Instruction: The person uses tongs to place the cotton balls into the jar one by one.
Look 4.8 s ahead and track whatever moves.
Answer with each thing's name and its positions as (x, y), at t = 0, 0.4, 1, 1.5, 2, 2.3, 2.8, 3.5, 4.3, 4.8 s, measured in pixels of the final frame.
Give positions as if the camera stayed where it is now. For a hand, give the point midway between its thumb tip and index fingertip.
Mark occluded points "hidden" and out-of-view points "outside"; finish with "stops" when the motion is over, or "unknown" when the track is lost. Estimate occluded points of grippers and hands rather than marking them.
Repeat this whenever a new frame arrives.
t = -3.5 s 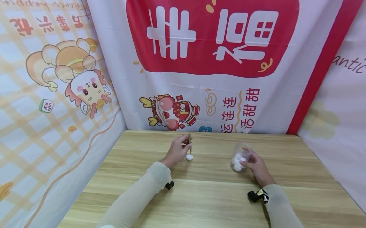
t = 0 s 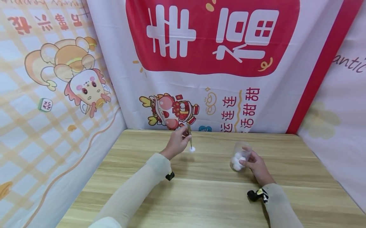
metal tweezers: (190, 136) (194, 134) (202, 132) (210, 131) (216, 130) (219, 129) (225, 129) (231, 129) (238, 130) (242, 131)
white cotton ball: (192, 149) (197, 148) (203, 145) (211, 144) (216, 144) (219, 143) (225, 143) (232, 144) (238, 145) (242, 147)
left hand: (190, 133) (194, 133) (202, 130) (209, 129) (215, 128) (219, 128) (225, 127) (231, 127) (237, 129) (241, 130)

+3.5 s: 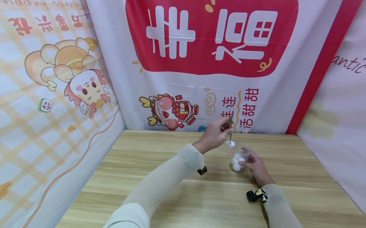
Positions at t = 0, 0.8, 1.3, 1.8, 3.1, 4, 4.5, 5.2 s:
metal tweezers: (230, 129) (237, 130) (241, 131) (241, 133) (237, 135) (227, 134) (221, 137) (211, 141)
white cotton ball: (231, 144) (237, 146) (242, 147) (242, 149) (237, 156) hidden hidden hidden
left hand: (231, 127) (236, 129) (240, 130) (240, 131) (237, 133) (227, 132) (220, 135) (211, 137)

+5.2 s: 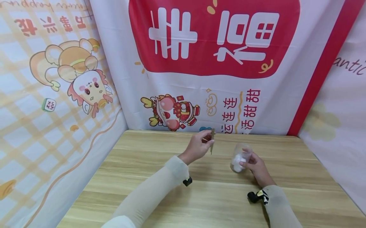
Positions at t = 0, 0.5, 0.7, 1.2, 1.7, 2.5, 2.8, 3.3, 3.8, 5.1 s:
metal tweezers: (212, 141) (205, 144) (201, 144) (197, 145) (190, 146) (182, 147) (177, 149) (170, 150) (167, 151) (164, 157)
left hand: (213, 138) (205, 139) (202, 139) (197, 141) (191, 142) (183, 144) (178, 145) (170, 147) (167, 147) (161, 155)

